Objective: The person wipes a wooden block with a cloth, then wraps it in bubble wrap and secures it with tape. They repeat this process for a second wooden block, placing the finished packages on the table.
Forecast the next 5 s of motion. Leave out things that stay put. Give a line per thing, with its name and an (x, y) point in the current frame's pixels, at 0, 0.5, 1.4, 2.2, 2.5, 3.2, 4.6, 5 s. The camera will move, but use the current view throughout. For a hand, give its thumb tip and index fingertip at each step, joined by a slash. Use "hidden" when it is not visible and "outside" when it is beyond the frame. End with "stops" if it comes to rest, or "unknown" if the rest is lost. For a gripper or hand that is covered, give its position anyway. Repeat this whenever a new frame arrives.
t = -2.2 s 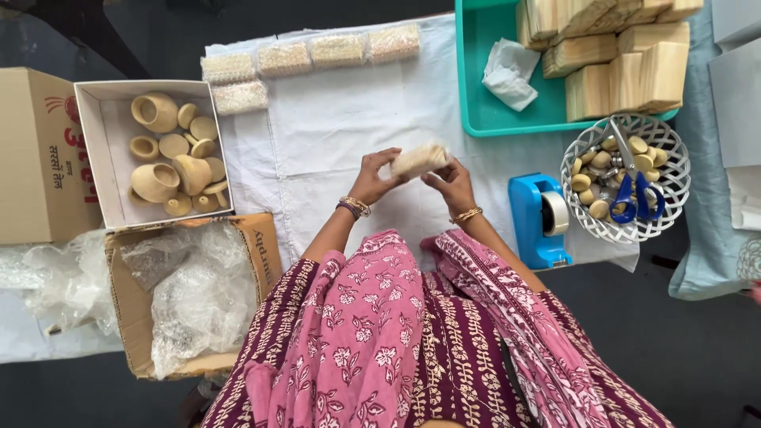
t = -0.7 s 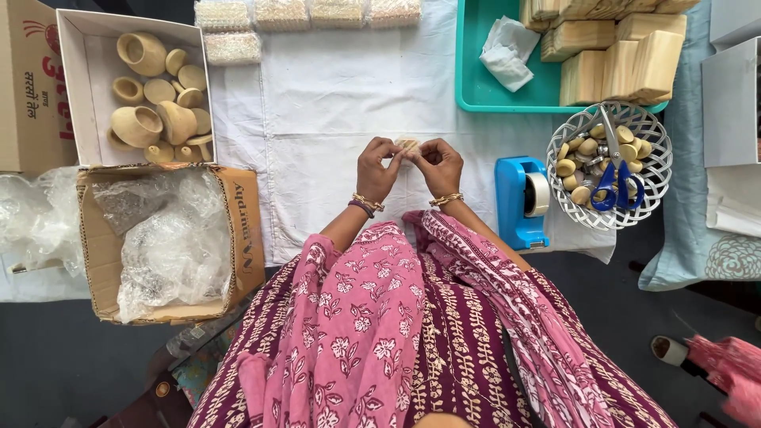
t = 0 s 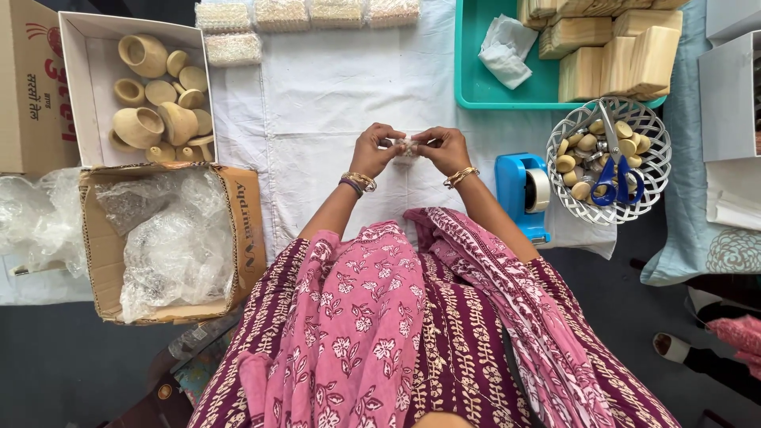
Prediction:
bubble-wrapped wooden block: (405, 149) (412, 149) (417, 145) (422, 139) (423, 138) (426, 137) (421, 140) (419, 141)
strip of clear tape: hidden hidden hidden hidden (561, 210) (550, 235) hidden hidden
left hand: (405, 148)/(405, 138) (405, 153)/(404, 148) (413, 165)/(419, 144) (408, 155)/(423, 138) (405, 153)/(422, 135) (408, 154)/(424, 138) (411, 152)/(424, 135) (412, 150)/(422, 127)
right hand: (413, 149)/(412, 140) (418, 160)/(418, 150) (426, 155)/(427, 147) (551, 217)/(558, 216) (569, 224)/(572, 223) (547, 241)/(550, 239) (423, 146)/(434, 156) (443, 167)/(453, 164)

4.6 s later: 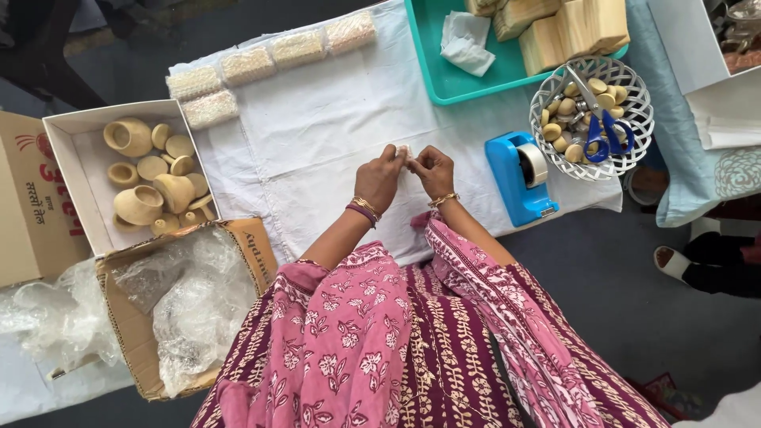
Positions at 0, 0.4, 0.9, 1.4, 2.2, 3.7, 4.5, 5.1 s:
bubble-wrapped wooden block: (403, 153) (399, 155) (400, 156) (402, 156) (404, 151) (408, 155) (393, 157) (425, 176)
left hand: (395, 167)/(404, 148) (395, 165)/(398, 142) (394, 169)/(393, 141) (393, 166)/(403, 150) (394, 160)/(407, 148) (399, 175)/(398, 143) (399, 167)/(388, 153) (421, 194)/(415, 159)
right hand: (407, 159)/(420, 165) (429, 174)/(438, 169) (555, 202)/(561, 196) (548, 201)/(553, 200) (559, 217)/(559, 217) (402, 156)/(414, 153) (431, 181)/(445, 175) (426, 183)/(435, 161)

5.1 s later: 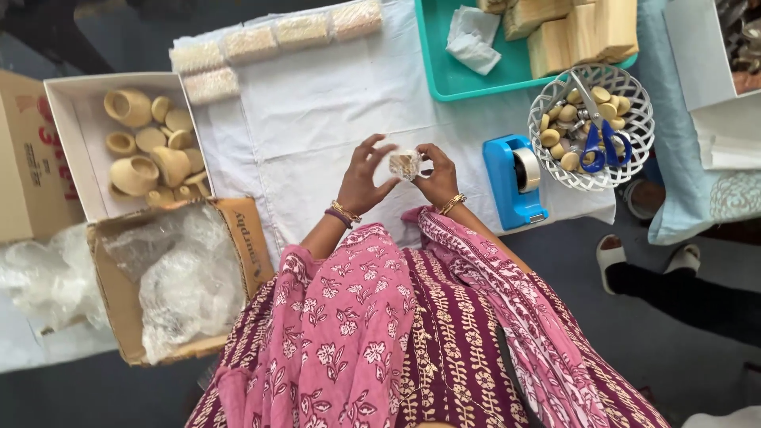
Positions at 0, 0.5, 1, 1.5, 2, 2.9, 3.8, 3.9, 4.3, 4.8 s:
left hand: (398, 182)/(393, 145) (394, 172)/(382, 146) (403, 171)/(392, 162) (401, 170)/(390, 155) (407, 176)/(403, 163) (403, 172)/(402, 166) (402, 172)/(411, 157) (402, 172)/(411, 157) (399, 165)/(409, 153) (391, 174)/(403, 161)
right hand: (406, 172)/(417, 150) (405, 178)/(416, 154) (411, 165)/(412, 164) (412, 165)/(420, 164) (418, 170)/(419, 153) (411, 171)/(412, 167) (424, 167)/(417, 162) (425, 172)/(418, 164) (485, 252)/(486, 248) (528, 201)/(533, 199)

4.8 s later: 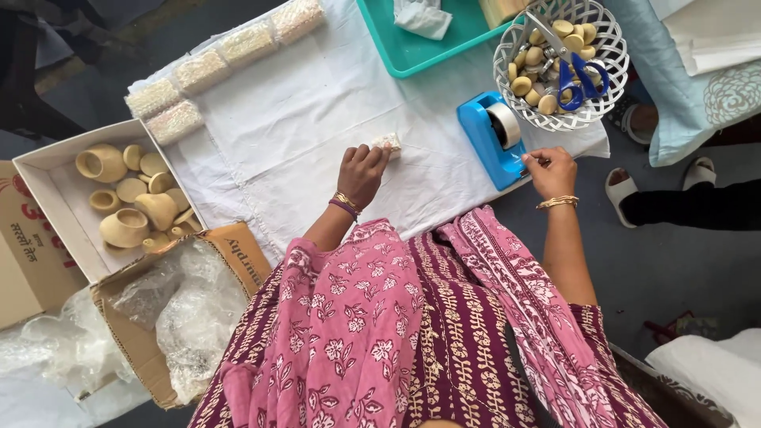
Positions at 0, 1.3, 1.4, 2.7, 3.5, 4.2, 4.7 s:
right hand: (524, 156)/(529, 153) (411, 155)/(414, 156) (400, 145)/(402, 147) (392, 149)/(402, 155) (398, 178)/(392, 140) outside (531, 306)/(531, 308)

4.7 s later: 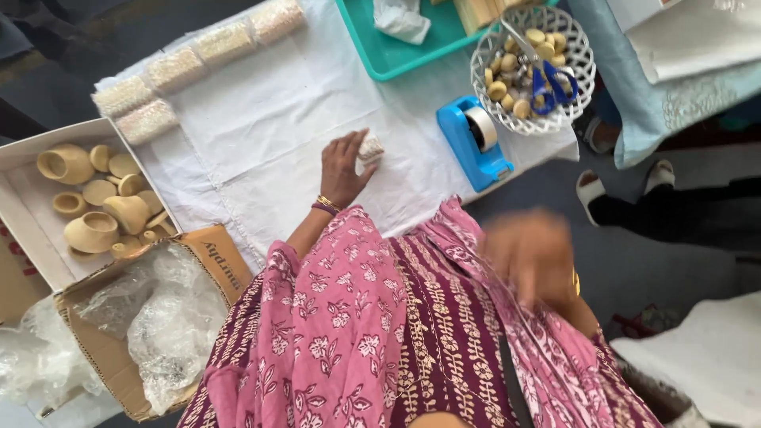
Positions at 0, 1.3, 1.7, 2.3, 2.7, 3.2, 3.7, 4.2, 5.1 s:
bubble-wrapped wooden block: (370, 149) (374, 146) (373, 146) (370, 149) (369, 147) (375, 147) (376, 148) (384, 149) (386, 159)
left hand: (375, 167)/(366, 128) (372, 160)/(367, 155) (369, 160)/(363, 152) (374, 161)/(355, 143) (374, 161)/(357, 143) (376, 162)/(364, 151) (381, 159)/(366, 137) (365, 168)/(359, 141) (377, 178)/(356, 148)
right hand: (515, 277)/(515, 283) (520, 178)/(521, 178) (506, 188)/(507, 189) (369, 147)/(370, 147) (365, 150)/(368, 148) (373, 152)/(397, 151) (380, 159)/(388, 149) (391, 163)/(392, 138) (410, 167)/(403, 141)

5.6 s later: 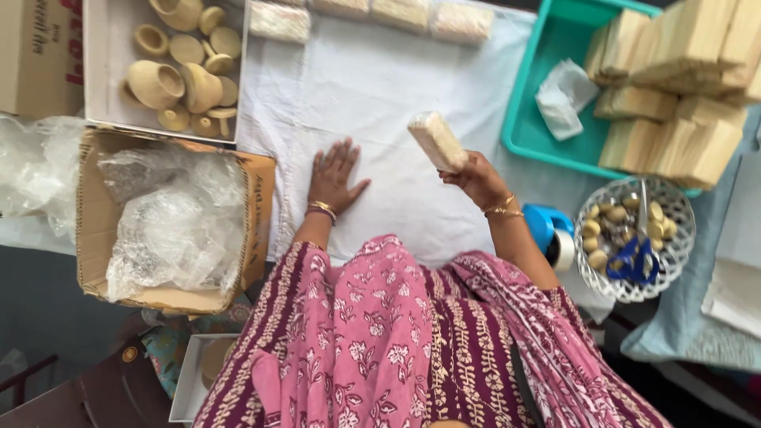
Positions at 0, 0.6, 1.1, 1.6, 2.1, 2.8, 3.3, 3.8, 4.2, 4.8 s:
bubble-wrapped wooden block: (438, 141) (368, 89) (369, 77) (342, 34) (352, 38) stops
bare wooden block: hidden hidden hidden hidden hidden hidden hidden (420, 186) (418, 202) (419, 183)
white wiping cloth: (565, 97) (565, 97) (565, 97) (565, 97) (565, 97) (565, 97) (565, 97) (565, 97) (565, 97) (542, 121)
left hand: (369, 182)/(357, 146) (364, 184)/(352, 150) (365, 181)/(353, 147) (360, 178)/(348, 144) (362, 182)/(346, 146) (355, 250)/(339, 225) (352, 268)/(349, 246) (405, 221)/(373, 181) (420, 219)/(407, 183) (411, 204)/(410, 170)
right hand: (463, 161)/(442, 164) (391, 87)/(388, 118) (371, 100)/(389, 75) (352, 52)/(365, 22) (369, 113)/(374, 79) (615, 67)/(673, 39) (695, 78)/(746, 55) (448, 189)/(429, 171) (516, 133)/(536, 104) (541, 123)/(543, 124)

